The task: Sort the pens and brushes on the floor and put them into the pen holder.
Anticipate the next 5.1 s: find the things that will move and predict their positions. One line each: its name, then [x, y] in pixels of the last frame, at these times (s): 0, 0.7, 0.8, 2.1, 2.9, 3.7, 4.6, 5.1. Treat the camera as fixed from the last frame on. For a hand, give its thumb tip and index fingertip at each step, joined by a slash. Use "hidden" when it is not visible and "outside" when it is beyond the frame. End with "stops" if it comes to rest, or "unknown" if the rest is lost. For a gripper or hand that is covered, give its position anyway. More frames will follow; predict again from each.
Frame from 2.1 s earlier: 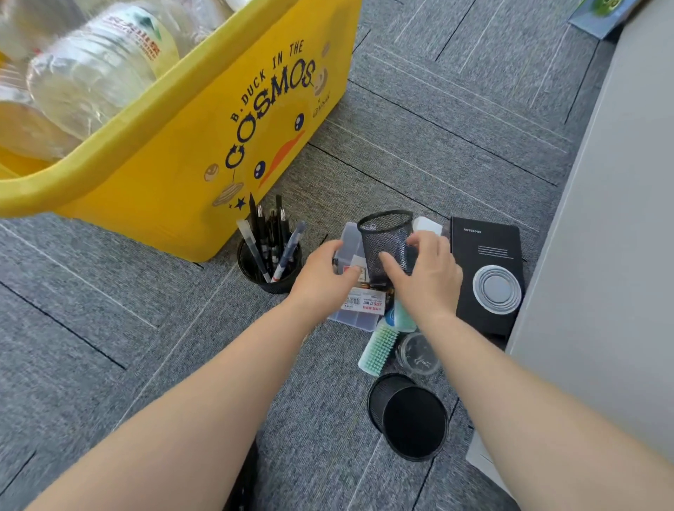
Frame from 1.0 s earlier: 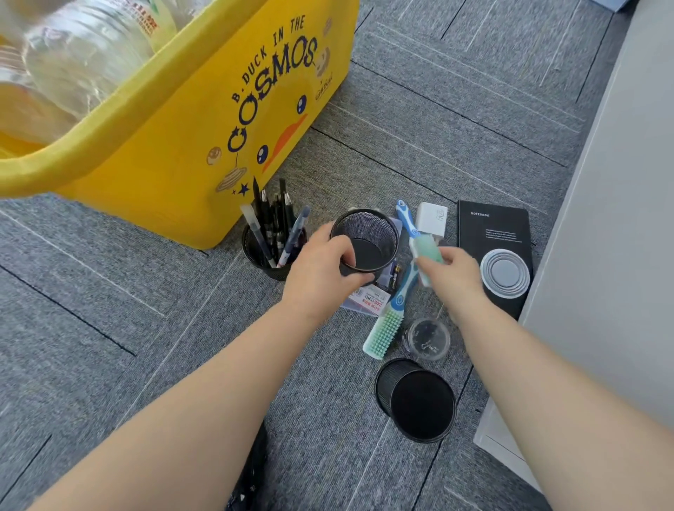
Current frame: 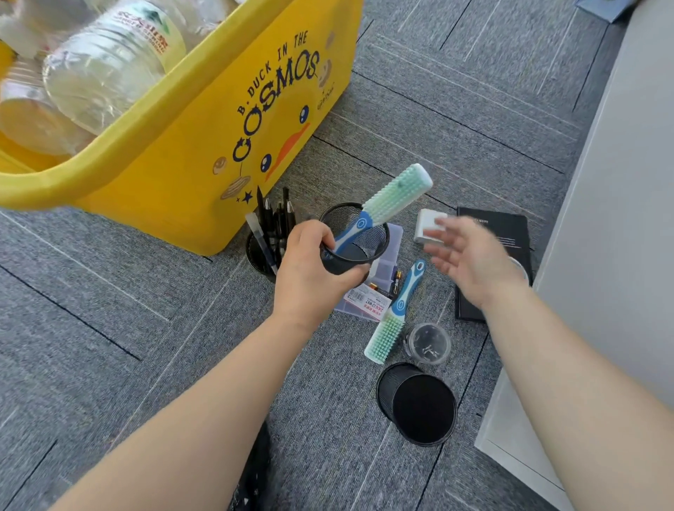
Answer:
black mesh pen holder: [354, 238] [351, 269] [352, 266] [269, 356] [267, 347] [285, 345] [268, 377] [268, 377]
blue-handled green scrub brush: [377, 211] [374, 258] [377, 255] [285, 336] [282, 314] [288, 307] [283, 312] [258, 347]
blue-handled green scrub brush: [396, 313] [423, 267] [427, 250] [310, 353] [329, 327] [320, 316] [322, 278] [339, 313]
left hand: [365, 265]/[332, 247] [370, 295]/[327, 236] [376, 293]/[334, 236] [321, 347]/[266, 303] [312, 336]/[252, 295] [328, 340]/[270, 298] [307, 288]/[292, 273] [281, 274]/[273, 275]
right hand: [438, 224]/[429, 223] [422, 259]/[426, 254] [427, 240]/[426, 234] [341, 306]/[322, 278] [352, 342]/[359, 315] [355, 308]/[350, 257] [321, 271]/[332, 255] [328, 282]/[321, 287]

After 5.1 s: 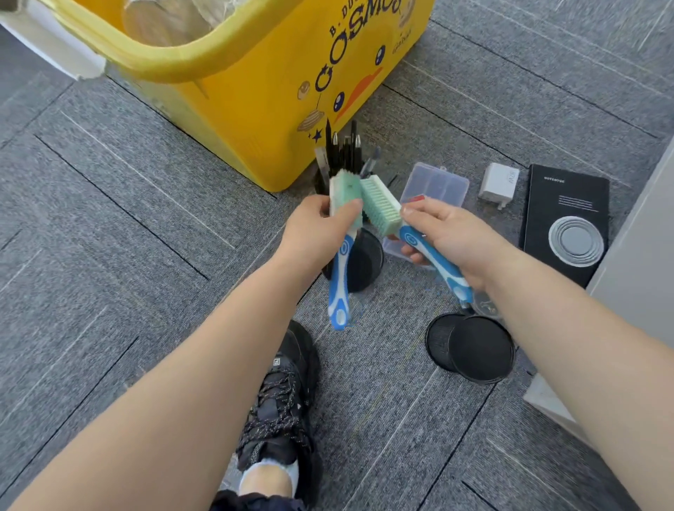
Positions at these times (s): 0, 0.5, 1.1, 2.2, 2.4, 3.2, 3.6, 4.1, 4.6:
black mesh pen holder: [472, 347] [472, 347] [472, 347] [472, 347] [472, 347] [418, 295] [409, 277] [400, 275] [400, 277]
blue-handled green scrub brush: [343, 244] [335, 257] [342, 215] stops
blue-handled green scrub brush: [413, 236] [366, 244] [356, 255] stops
small clear round jar: [485, 306] [485, 306] hidden [487, 267] [494, 274] [482, 275] stops
black and gold battery: hidden hidden hidden [374, 212] [374, 212] [374, 212] [374, 212] [374, 207] [416, 208]
left hand: [358, 195]/[346, 201] [341, 239]/[336, 253] [348, 290]/[323, 261] [338, 256]/[324, 259] [359, 270]/[358, 276] [415, 318]/[410, 309] [409, 312]/[404, 302] [394, 305]/[393, 292] [407, 306]/[369, 259]
right hand: [401, 209]/[394, 213] [380, 223]/[375, 243] [470, 267]/[468, 260] [471, 264]/[493, 241] [455, 283]/[487, 267] [459, 298]/[466, 262] [447, 219]/[442, 210] [370, 220]/[375, 190] [408, 233]/[406, 204]

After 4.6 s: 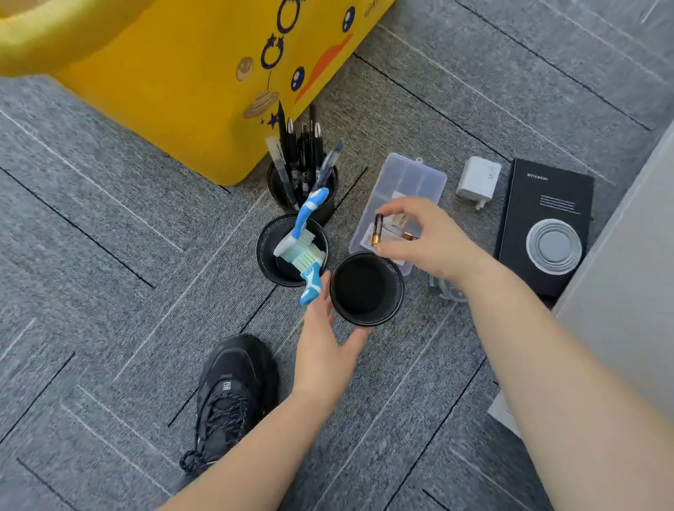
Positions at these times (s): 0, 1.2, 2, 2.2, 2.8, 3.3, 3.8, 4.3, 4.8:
black mesh pen holder: [365, 289] [366, 290] [370, 288] [376, 285] stops
red and white staple box: [383, 239] [383, 239] [383, 239] [383, 239] [383, 239] [383, 239] [383, 239] [404, 228] [395, 267]
black and gold battery: [377, 230] [373, 303] [373, 303] [373, 303] [373, 303] [373, 303] [373, 303] [373, 303] hidden
pair of black and gold batteries: hidden [419, 236] [425, 259] [430, 255] [412, 256] [370, 285] [370, 285] [370, 285] hidden
left hand: [371, 325]/[331, 271] [371, 324]/[331, 275] [378, 327]/[338, 273] [384, 322]/[342, 269] [385, 326]/[343, 275] [395, 323]/[353, 274] [390, 322]/[349, 273] [395, 321]/[348, 271] [400, 324]/[354, 275]
right hand: [374, 245]/[372, 210] [413, 243]/[429, 201] [416, 270]/[420, 242] [436, 251]/[426, 244] [411, 257]/[418, 257] [399, 267]/[391, 250] [372, 238]/[370, 191] [401, 245]/[404, 209] [388, 290]/[391, 249]

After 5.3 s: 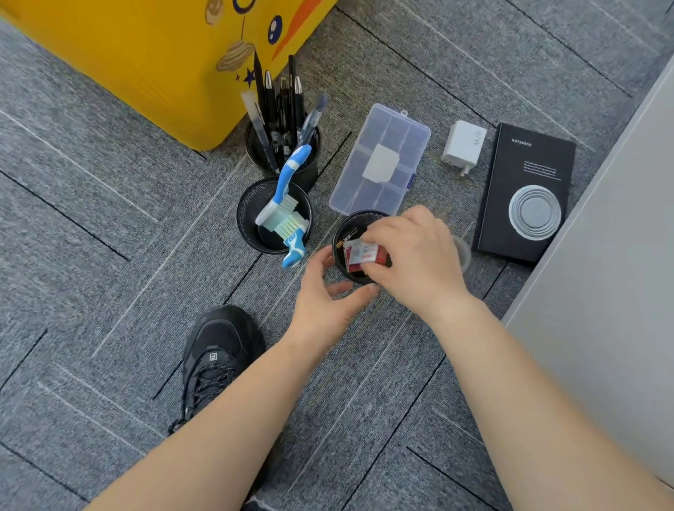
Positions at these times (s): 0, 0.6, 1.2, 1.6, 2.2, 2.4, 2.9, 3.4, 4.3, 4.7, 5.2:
black mesh pen holder: [359, 242] [368, 250] [371, 246] [373, 245] [369, 248] [371, 247] [371, 248] [366, 247] [368, 252] [366, 253] [375, 242]
translucent plastic compartment box: [380, 162] [380, 162] [380, 162] [380, 162] [380, 162] [380, 162] [380, 162] [380, 162] [373, 156] [373, 157] [496, 159]
small clear round jar: [460, 254] [460, 254] [460, 254] [460, 254] [436, 265] [432, 267] [425, 211] [386, 242] [384, 229] [386, 227] [398, 216]
white charger plug: [463, 145] [461, 142] [441, 205] [447, 212] [379, 246] [381, 245] [381, 245] hidden hidden hidden hidden
red and white staple box: [364, 253] [373, 251] [372, 251] [362, 252] [355, 249] [361, 254] [362, 255] [356, 265] [351, 262] [350, 259] [360, 249]
left hand: [382, 288]/[341, 243] [361, 257]/[334, 231] [394, 255]/[348, 219] [376, 251]/[347, 218] [361, 246]/[350, 215] [358, 252]/[345, 214] [352, 244]/[361, 216] [354, 241]/[356, 215] [344, 233]/[350, 212] [346, 231]/[352, 211] [353, 221]/[362, 202]
right hand: [365, 262]/[365, 242] [441, 162]/[466, 121] [419, 221]/[430, 206] [456, 208]/[471, 184] [400, 239]/[400, 220] [414, 263]/[438, 241] [420, 204]/[426, 194] [403, 212]/[383, 200] [369, 177]/[420, 116] [378, 168]/[423, 112] [535, 124]/[539, 104]

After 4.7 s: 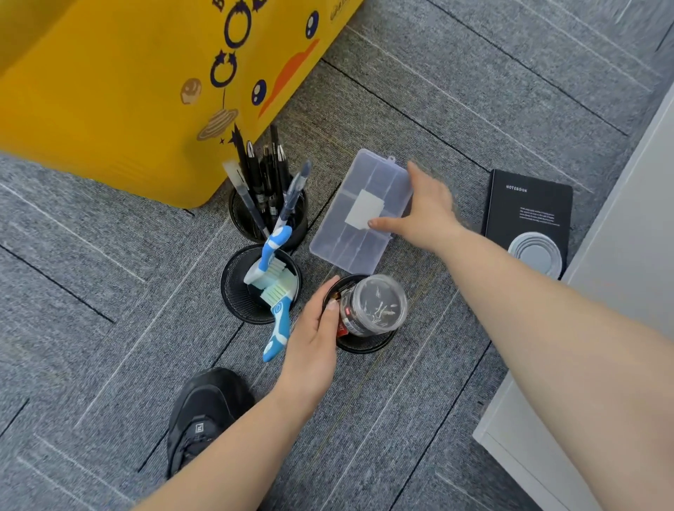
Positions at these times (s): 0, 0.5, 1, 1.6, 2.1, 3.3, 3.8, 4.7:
black mesh pen holder: [260, 284] [260, 284] [260, 284] [260, 284] [259, 286] [222, 315] [182, 467] hidden
black mesh holder with pens: [268, 211] [268, 211] [268, 211] [268, 211] [259, 205] [219, 224] outside hidden
black mesh pen holder: [358, 315] [367, 303] [373, 290] [351, 281] stops
blue-handled green scrub brush: [266, 254] [266, 254] [266, 254] [266, 254] [266, 257] [214, 280] [258, 421] hidden
blue-handled green scrub brush: [279, 319] [279, 319] [279, 319] [279, 319] [272, 319] [228, 360] hidden hidden
translucent plastic compartment box: [362, 212] [490, 213] [497, 234] [414, 275] [395, 297] stops
black notebook: [529, 223] [529, 223] [532, 263] [441, 291] [453, 264] stops
small clear round jar: [374, 306] [383, 292] [388, 278] [361, 270] stops
red and white staple box: [340, 325] [351, 315] [358, 301] [332, 292] stops
left hand: [335, 296]/[341, 273] [343, 285]/[352, 263] [345, 273]/[351, 254] [318, 315]/[312, 290] [246, 296]/[233, 285] [191, 246]/[197, 254] outside unknown
right hand: [369, 221]/[414, 161] [528, 174]/[531, 153] [488, 215]/[562, 202] [424, 212]/[452, 193] [281, 205]/[300, 213] [250, 277]/[261, 277] [300, 460]/[315, 496] unknown

